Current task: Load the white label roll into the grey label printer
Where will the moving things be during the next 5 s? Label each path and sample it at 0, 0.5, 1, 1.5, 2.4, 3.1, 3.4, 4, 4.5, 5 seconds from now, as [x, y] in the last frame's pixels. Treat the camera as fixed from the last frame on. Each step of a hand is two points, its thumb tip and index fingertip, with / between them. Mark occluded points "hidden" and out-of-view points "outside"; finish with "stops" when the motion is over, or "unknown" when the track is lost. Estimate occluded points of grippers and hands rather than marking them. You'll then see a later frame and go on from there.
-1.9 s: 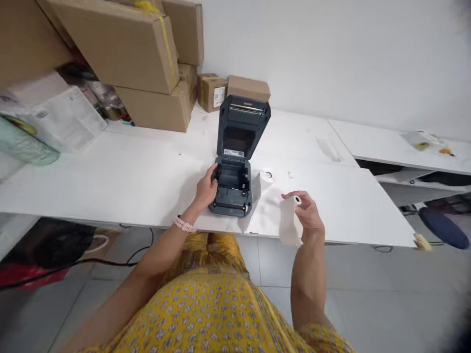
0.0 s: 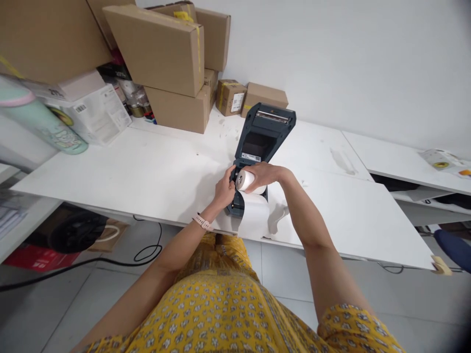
grey label printer with hinged lid: [254, 159] [254, 159] [254, 159] [254, 159] [254, 161] [251, 185] stops
left hand: [232, 183]/[236, 165] [231, 183]/[236, 163] [232, 183]/[243, 171] [234, 184]/[245, 178] [235, 182]/[252, 175] [232, 184]/[221, 168] [243, 192]/[233, 181] [236, 202]/[228, 188] [247, 225]/[232, 238] [254, 217]/[242, 236]
right hand: [246, 194]/[243, 177] [243, 193]/[240, 175] [242, 199]/[239, 185] [287, 152]/[286, 134] [297, 120]/[283, 113] [271, 197]/[274, 187] [264, 198]/[272, 189] [262, 201]/[273, 189] [263, 202]/[266, 187] [264, 202]/[266, 187]

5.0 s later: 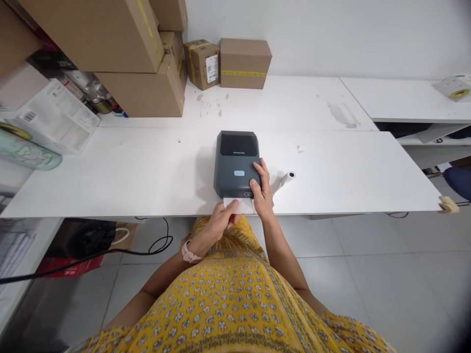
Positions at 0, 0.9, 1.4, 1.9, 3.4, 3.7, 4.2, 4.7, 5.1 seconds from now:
grey label printer with hinged lid: [238, 165] [238, 165] [239, 165] [238, 139] [238, 135] stops
large white label roll: hidden hidden hidden [236, 160] [273, 158] stops
small white label roll: [288, 176] [288, 176] [288, 176] [288, 176] [288, 176] [290, 176] [238, 163] [228, 171] [228, 172]
left hand: [243, 198]/[235, 219] [227, 188]/[214, 167] [214, 179]/[214, 163] [220, 166]/[216, 150] [219, 167]/[218, 149] [218, 167]/[219, 148] [219, 168]/[219, 148] [221, 166]/[218, 148] [224, 164]/[219, 147]
right hand: [252, 180]/[253, 164] [235, 186]/[236, 177] [266, 182]/[262, 159] [257, 76]/[286, 34] [275, 163]/[275, 140] [289, 181]/[289, 168] [244, 166]/[237, 154] [233, 167]/[224, 166] [232, 173]/[230, 174]

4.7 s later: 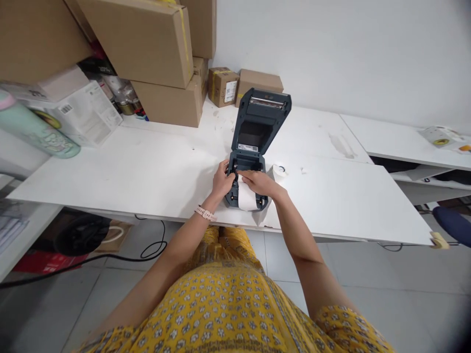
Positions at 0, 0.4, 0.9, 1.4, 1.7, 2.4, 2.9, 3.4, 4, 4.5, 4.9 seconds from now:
grey label printer with hinged lid: [252, 150] [252, 150] [252, 150] [252, 150] [252, 150] [251, 149] [250, 175] stops
small white label roll: [245, 180] [245, 181] [245, 181] [246, 179] [248, 178] [258, 176] stops
left hand: [232, 175]/[230, 159] [234, 175]/[232, 159] [236, 174]/[232, 158] [234, 174]/[237, 159] [235, 176]/[239, 163] [244, 195]/[229, 169] [245, 208]/[223, 182] [241, 189]/[230, 175] [250, 218]/[245, 237] [254, 212]/[249, 228] [230, 197]/[232, 210]
right hand: [244, 178]/[235, 176] [243, 184]/[240, 184] [239, 188]/[239, 184] [239, 190]/[239, 184] [240, 194]/[240, 184] [298, 94]/[293, 85] [264, 188]/[263, 173] [262, 195]/[256, 191] [262, 195]/[254, 193] [263, 196]/[256, 192] [249, 194]/[251, 185]

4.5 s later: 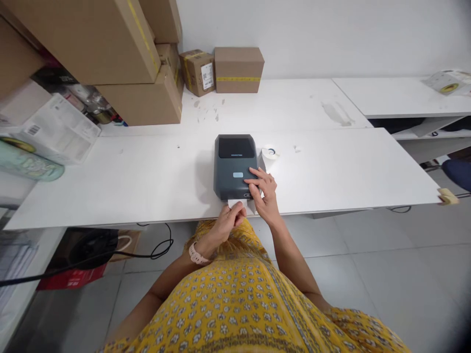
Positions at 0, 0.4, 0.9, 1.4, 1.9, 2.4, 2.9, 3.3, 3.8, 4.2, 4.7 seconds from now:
grey label printer with hinged lid: [236, 168] [236, 168] [237, 165] [235, 142] [236, 138] stops
small white label roll: [226, 170] [226, 170] [226, 170] [226, 170] [226, 170] [227, 159] [229, 160] [226, 160] [300, 166] [302, 168] [287, 173]
left hand: [245, 204]/[242, 220] [215, 193]/[221, 205] [208, 177]/[213, 166] [223, 169]/[216, 152] [218, 169]/[212, 146] [218, 169]/[212, 148] [217, 169]/[213, 149] stops
right hand: [251, 185]/[244, 183] [237, 186]/[238, 176] [255, 186]/[257, 164] [260, 97]/[274, 60] [255, 98]/[250, 81] [242, 146]/[236, 150] [238, 163]/[230, 163] [234, 167]/[227, 159] [294, 173]/[297, 164] [294, 174]/[297, 159] unknown

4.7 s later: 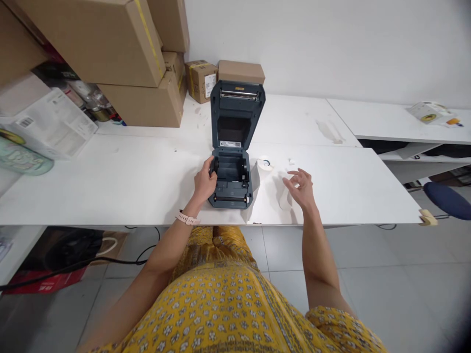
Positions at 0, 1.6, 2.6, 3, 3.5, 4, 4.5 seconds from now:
grey label printer with hinged lid: [233, 145] [233, 145] [233, 145] [233, 145] [233, 145] [233, 145] [232, 161]
large white label roll: [263, 169] [245, 156] [230, 169] stops
left hand: [212, 173]/[213, 157] [212, 174]/[211, 156] [211, 173]/[211, 158] [212, 172]/[212, 158] [212, 172]/[212, 159] [223, 192]/[211, 176] [223, 201]/[211, 183]

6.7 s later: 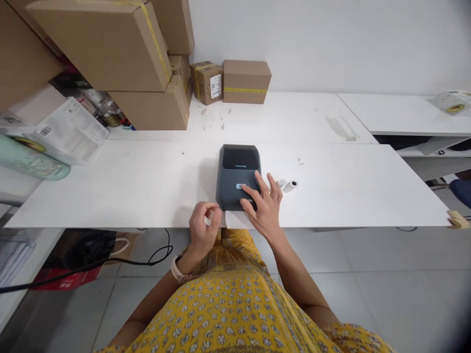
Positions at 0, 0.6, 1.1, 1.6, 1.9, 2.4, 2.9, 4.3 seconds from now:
grey label printer with hinged lid: [239, 177] [239, 177] [240, 178] [241, 177] [242, 164] [240, 149] stops
large white label roll: [238, 171] [238, 171] [238, 171] [238, 171] [238, 171] [238, 171] [238, 170] [276, 160]
left hand: [220, 208]/[220, 208] [247, 211]/[237, 183] [223, 199]/[217, 178] [217, 196]/[217, 176] [205, 159]/[204, 139] [224, 178]/[220, 170] stops
right hand: [241, 198]/[240, 188] [236, 197]/[238, 190] [260, 202]/[261, 181] [267, 200]/[262, 178] [273, 147]/[274, 114] [252, 105]/[256, 83] [234, 183]/[225, 160] [293, 160]/[292, 144]

